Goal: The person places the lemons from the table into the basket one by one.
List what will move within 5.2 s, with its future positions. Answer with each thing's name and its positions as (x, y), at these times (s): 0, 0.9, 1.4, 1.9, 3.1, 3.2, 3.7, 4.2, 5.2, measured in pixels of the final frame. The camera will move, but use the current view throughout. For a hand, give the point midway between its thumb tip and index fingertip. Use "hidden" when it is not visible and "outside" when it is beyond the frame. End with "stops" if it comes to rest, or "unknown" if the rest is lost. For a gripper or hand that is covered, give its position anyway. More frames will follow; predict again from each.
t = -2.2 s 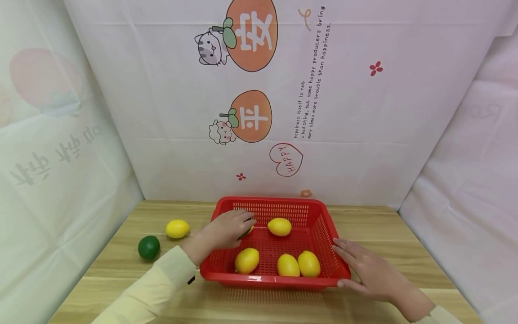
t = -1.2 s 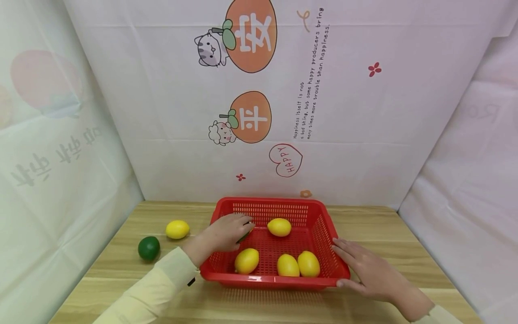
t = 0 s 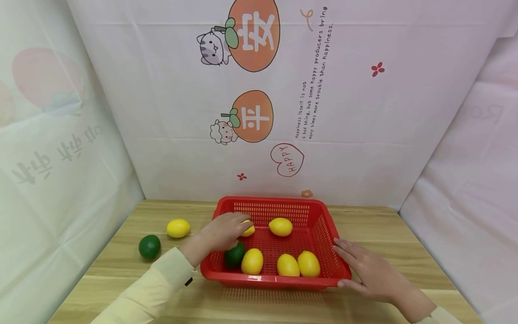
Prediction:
left hand: (251, 233) (251, 227) (241, 218) (226, 214) (181, 224) (179, 225) (172, 230) (167, 236) unknown

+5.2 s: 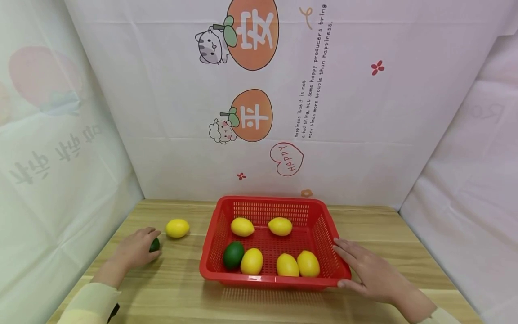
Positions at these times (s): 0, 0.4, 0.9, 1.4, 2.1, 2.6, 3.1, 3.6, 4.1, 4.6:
green lemon: (149, 247) (149, 247) (150, 247) (149, 247) (149, 247) (149, 246) (148, 244) (148, 242) (148, 238) (151, 232)

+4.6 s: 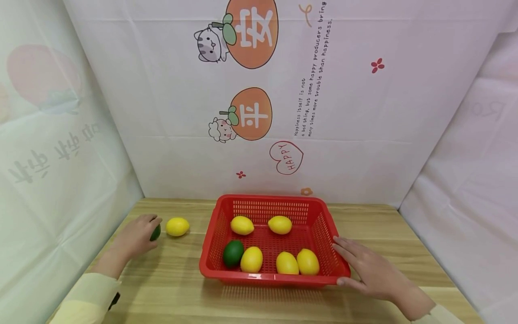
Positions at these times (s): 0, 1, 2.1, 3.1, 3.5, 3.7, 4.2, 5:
green lemon: (151, 231) (166, 221) (186, 212) (207, 211) (214, 213) (217, 214) (227, 218) (234, 221)
left hand: (165, 231) (179, 220) (198, 211) (222, 210) (228, 213) (232, 214) (240, 218) (247, 223)

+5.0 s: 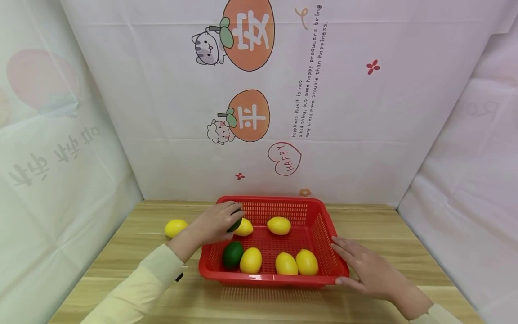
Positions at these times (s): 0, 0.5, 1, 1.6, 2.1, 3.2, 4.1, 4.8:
green lemon: (231, 221) (232, 222) (232, 224) (231, 228) (253, 232) stops
left hand: (246, 224) (246, 226) (247, 229) (246, 232) (244, 231) (242, 227) (233, 219) (211, 209)

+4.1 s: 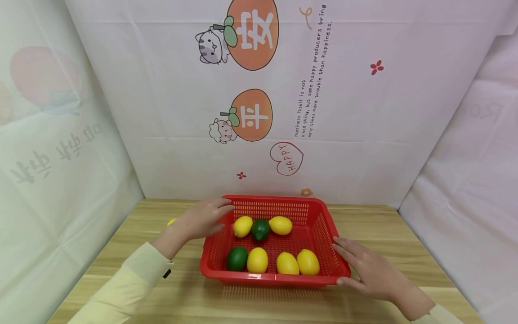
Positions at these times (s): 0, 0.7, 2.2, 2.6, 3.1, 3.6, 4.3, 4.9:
left hand: (235, 218) (213, 208) (189, 219) (190, 223) stops

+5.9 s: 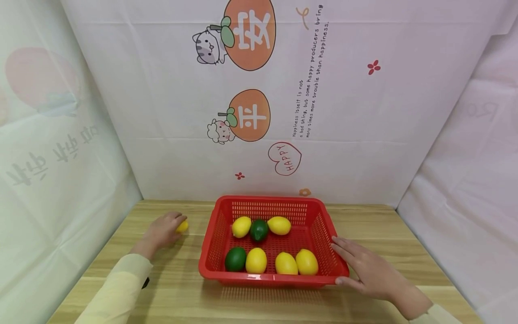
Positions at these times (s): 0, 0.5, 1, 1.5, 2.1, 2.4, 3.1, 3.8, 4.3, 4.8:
yellow lemon: (177, 225) (179, 221) (181, 218) (182, 215) (185, 211) (189, 210) (209, 211) (227, 217) (237, 223) (239, 229)
left hand: (188, 226) (190, 222) (192, 219) (193, 215) (196, 211) (201, 211) (221, 213) (240, 220) (247, 227) (252, 233)

